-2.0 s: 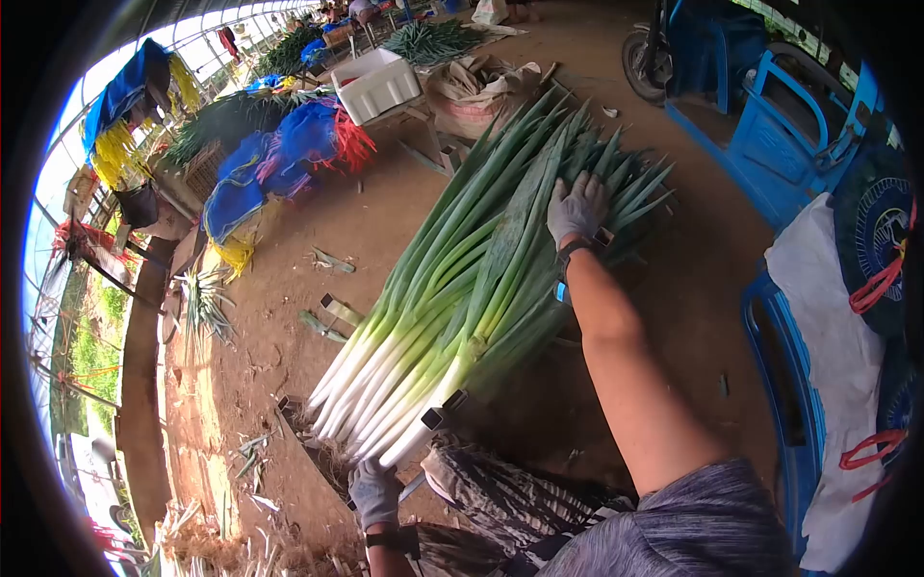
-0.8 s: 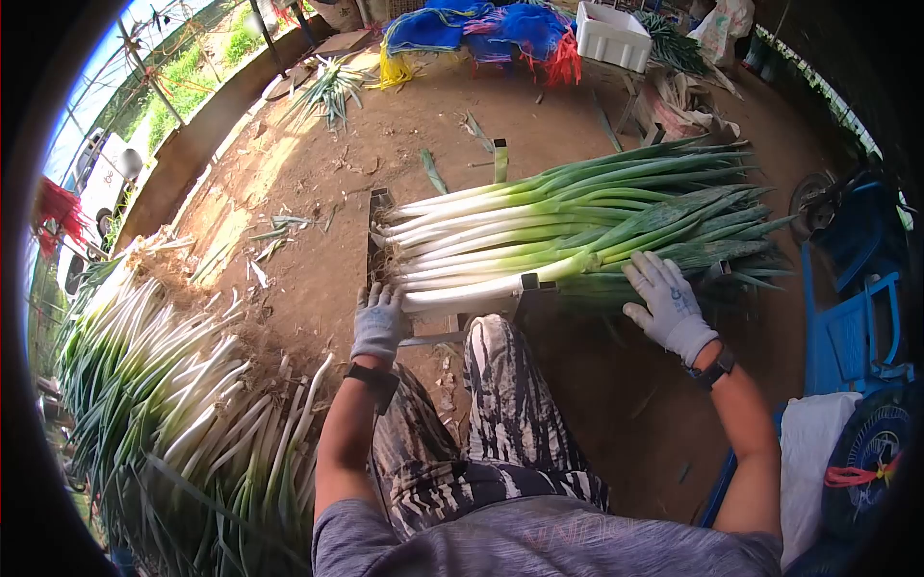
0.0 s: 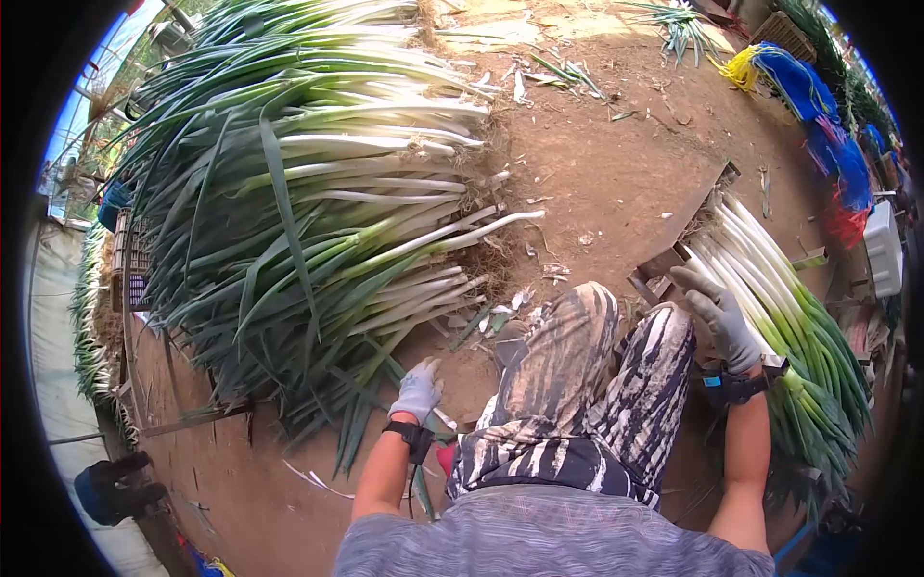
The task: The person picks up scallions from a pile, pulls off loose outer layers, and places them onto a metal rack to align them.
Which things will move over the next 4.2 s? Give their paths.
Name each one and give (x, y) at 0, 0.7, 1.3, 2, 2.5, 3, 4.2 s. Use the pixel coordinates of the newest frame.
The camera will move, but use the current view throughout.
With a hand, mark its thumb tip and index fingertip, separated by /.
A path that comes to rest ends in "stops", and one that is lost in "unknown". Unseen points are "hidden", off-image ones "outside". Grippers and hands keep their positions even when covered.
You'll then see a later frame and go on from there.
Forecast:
small bunch of scallions: (397, 257) (408, 263) (486, 342) (499, 356) (473, 398) (461, 372) (459, 361)
left hand: (439, 377)/(436, 355) (429, 252)/(427, 250) (515, 360)/(502, 345) (516, 380)/(520, 371) (481, 431)/(493, 424) (404, 273)/(403, 245) (408, 358)/(414, 339)
right hand: (687, 304)/(674, 282) (668, 337)/(669, 322) (607, 359)/(613, 308) (616, 233)/(540, 207) (530, 316)/(484, 308) (502, 285)/(496, 293) (518, 287)/(507, 265)

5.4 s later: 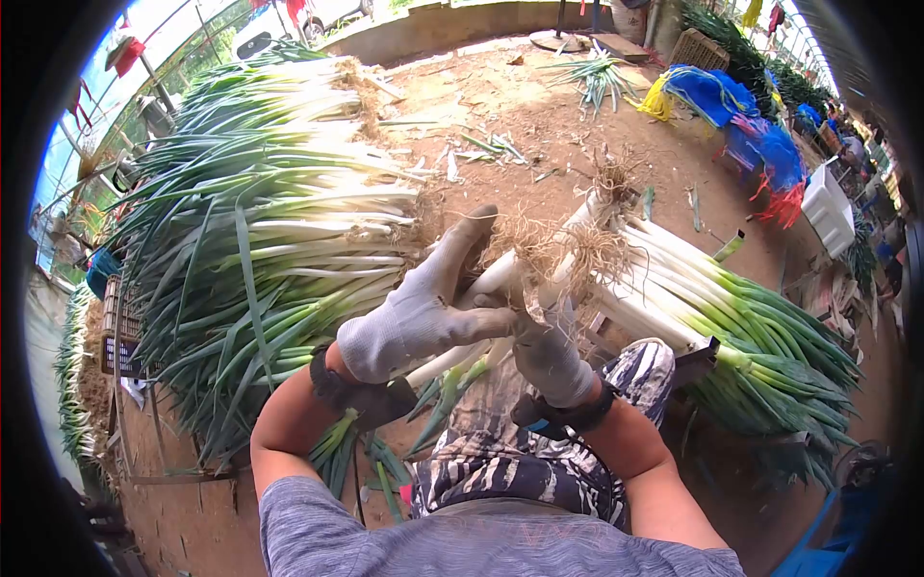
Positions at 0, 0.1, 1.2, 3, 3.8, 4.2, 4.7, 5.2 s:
small bunch of scallions: (459, 361) (491, 341) (532, 365) (710, 339) (707, 332) (719, 344) (731, 347) (731, 347)
left hand: (512, 329)/(484, 219) (506, 353)/(500, 271) (562, 454)/(564, 398) (635, 275)/(637, 262) (629, 288)/(632, 268) (666, 300)/(662, 274) unknown
right hand: (500, 315)/(499, 283) (534, 293)/(531, 264) (589, 350)/(538, 280) (720, 336)/(727, 299) (726, 341)/(725, 315) (726, 332)/(728, 308) (832, 390)/(840, 388) (773, 344)/(790, 352)

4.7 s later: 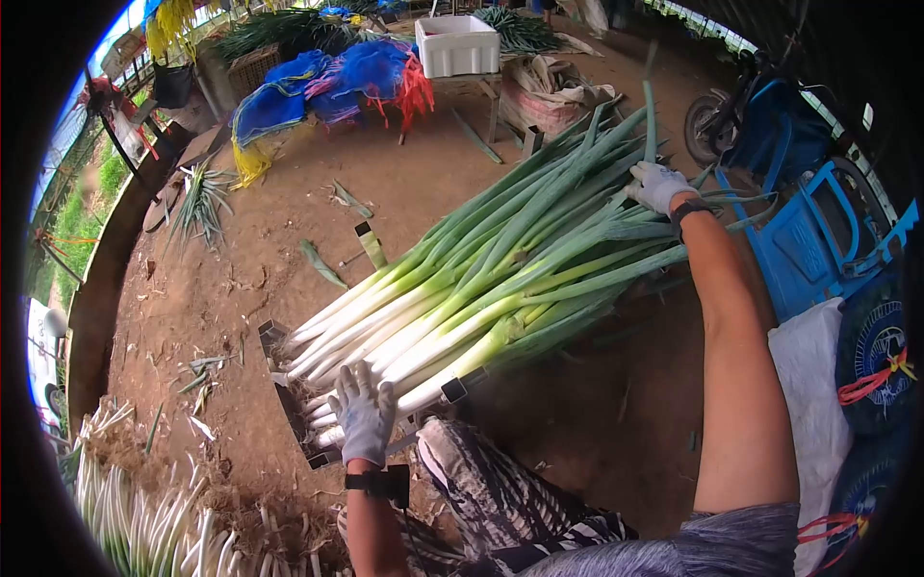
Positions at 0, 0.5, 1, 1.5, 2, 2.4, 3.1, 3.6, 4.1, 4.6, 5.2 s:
right hand: (628, 186)/(633, 169) (515, 267)/(541, 238) (523, 257)/(536, 244) (525, 240)/(529, 237) (551, 227)/(569, 221) (527, 250)/(541, 234) (547, 252)/(537, 221) (513, 298)/(499, 258) (512, 297)/(492, 275) (457, 356)/(458, 352) (437, 347)/(431, 333)

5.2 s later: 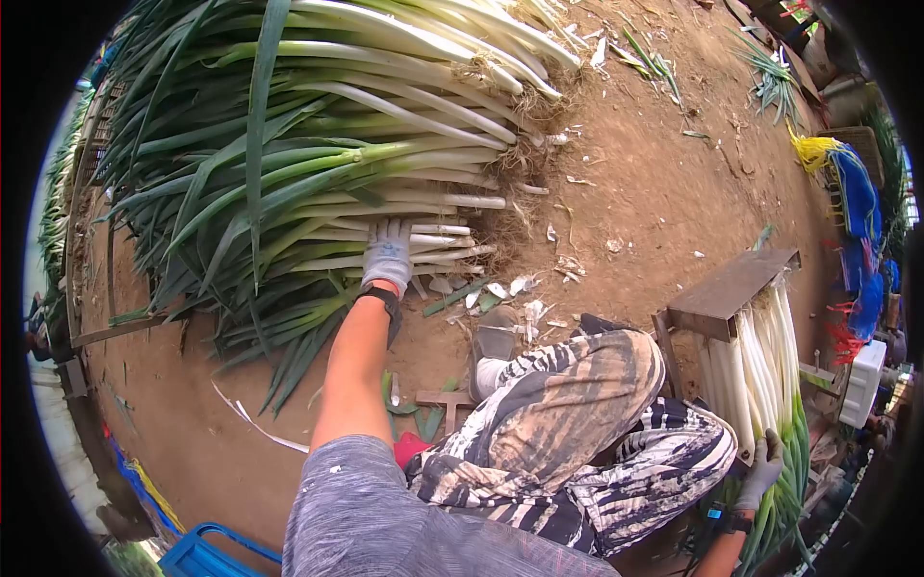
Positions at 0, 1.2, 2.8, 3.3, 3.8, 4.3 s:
small bunch of thick scallions: (354, 260) (325, 265) (192, 411) outside outside outside
left hand: (405, 256)/(404, 220) (408, 282)/(413, 274) (291, 466)/(244, 387) outside outside/(713, 531) outside/(687, 512)
right hand: (763, 440)/(768, 431) (766, 444)/(768, 437) (809, 396)/(819, 367) outside/(783, 531) unknown

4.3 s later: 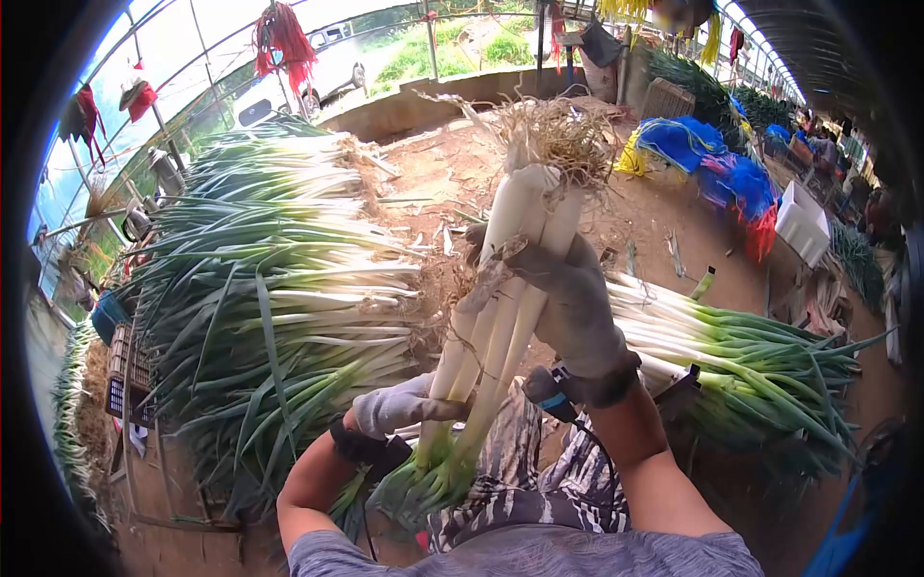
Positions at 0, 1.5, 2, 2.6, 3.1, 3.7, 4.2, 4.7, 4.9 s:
small bunch of thick scallions: (455, 404) (430, 380) (432, 366) (406, 357) (390, 315) (462, 306) (501, 314) (615, 241) (752, 179)
left hand: (461, 415)/(481, 384) (437, 342)/(461, 324) (441, 319)/(461, 306) (408, 302)/(420, 285) (366, 199)/(368, 180) (499, 167)/(475, 130) (461, 175)/(420, 135) (347, 220)/(303, 167) (328, 205)/(338, 132)
right hand: (519, 243)/(495, 213) (540, 59)/(531, 70) (397, 213)/(405, 177) (506, 202)/(516, 167) (366, 342)/(422, 266) (435, 336)/(438, 277) (415, 348)/(501, 267) (441, 216)/(548, 108) (641, 105)/(670, 52)

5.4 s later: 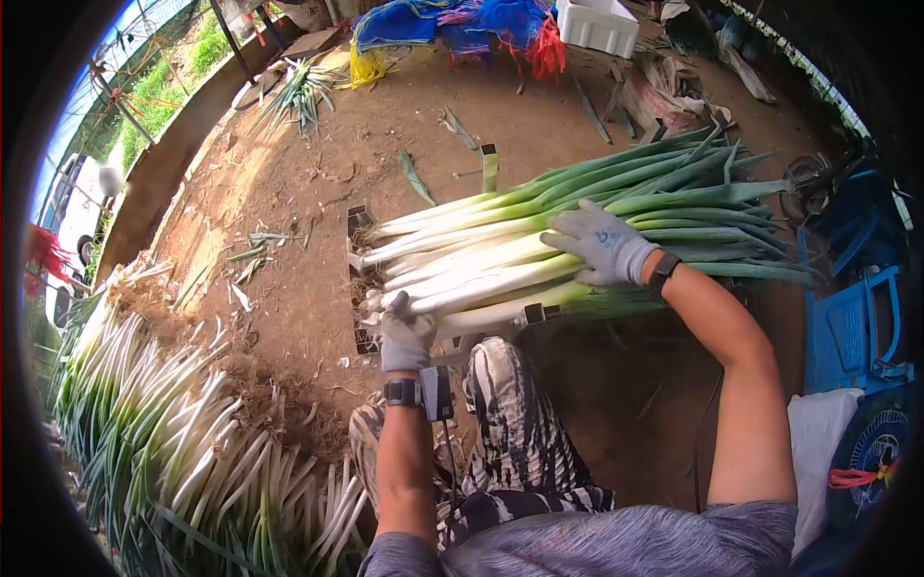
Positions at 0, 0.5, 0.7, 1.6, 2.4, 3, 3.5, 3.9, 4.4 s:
small bunch of thick scallions: (563, 260) (543, 263) (561, 255) (552, 245) (560, 254) stops
left hand: (415, 303)/(406, 289) (391, 313)/(390, 296) (372, 311)/(390, 307) (444, 278)/(419, 233) (413, 332)/(416, 310) (409, 331)/(413, 310) (403, 330)/(410, 308) (408, 332)/(406, 310) (410, 322)/(412, 320)
right hand: (580, 266)/(548, 229) (555, 276)/(532, 248) (603, 268)/(596, 239) (588, 252)/(572, 237) (643, 296)/(629, 267) (694, 276)/(686, 238) (735, 255)/(737, 242) (704, 286)/(719, 245) (676, 277)/(680, 243)

